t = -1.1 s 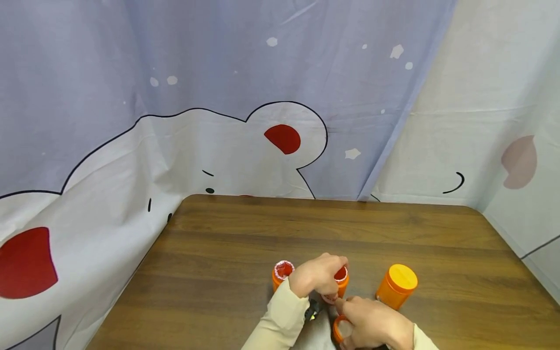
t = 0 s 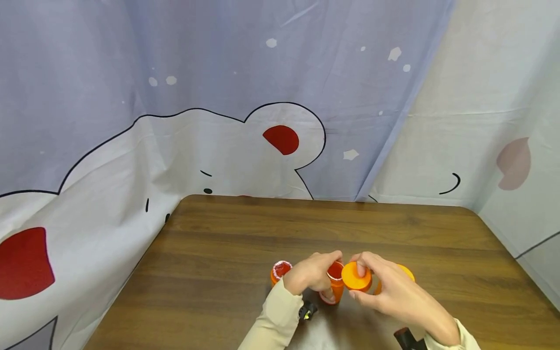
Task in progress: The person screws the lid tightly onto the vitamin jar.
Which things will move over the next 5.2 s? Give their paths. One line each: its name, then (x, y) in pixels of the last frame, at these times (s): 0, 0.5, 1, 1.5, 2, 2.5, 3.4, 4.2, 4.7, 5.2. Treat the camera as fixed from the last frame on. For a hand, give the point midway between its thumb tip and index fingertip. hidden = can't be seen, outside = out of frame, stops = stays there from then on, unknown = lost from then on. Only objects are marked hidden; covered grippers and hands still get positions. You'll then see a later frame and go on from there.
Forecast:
orange jar lid: (356, 276) (344, 272) (338, 272) stops
right hand: (355, 283) (340, 275) (333, 275) (333, 274) (333, 271) (337, 269) (334, 271) (335, 273) stops

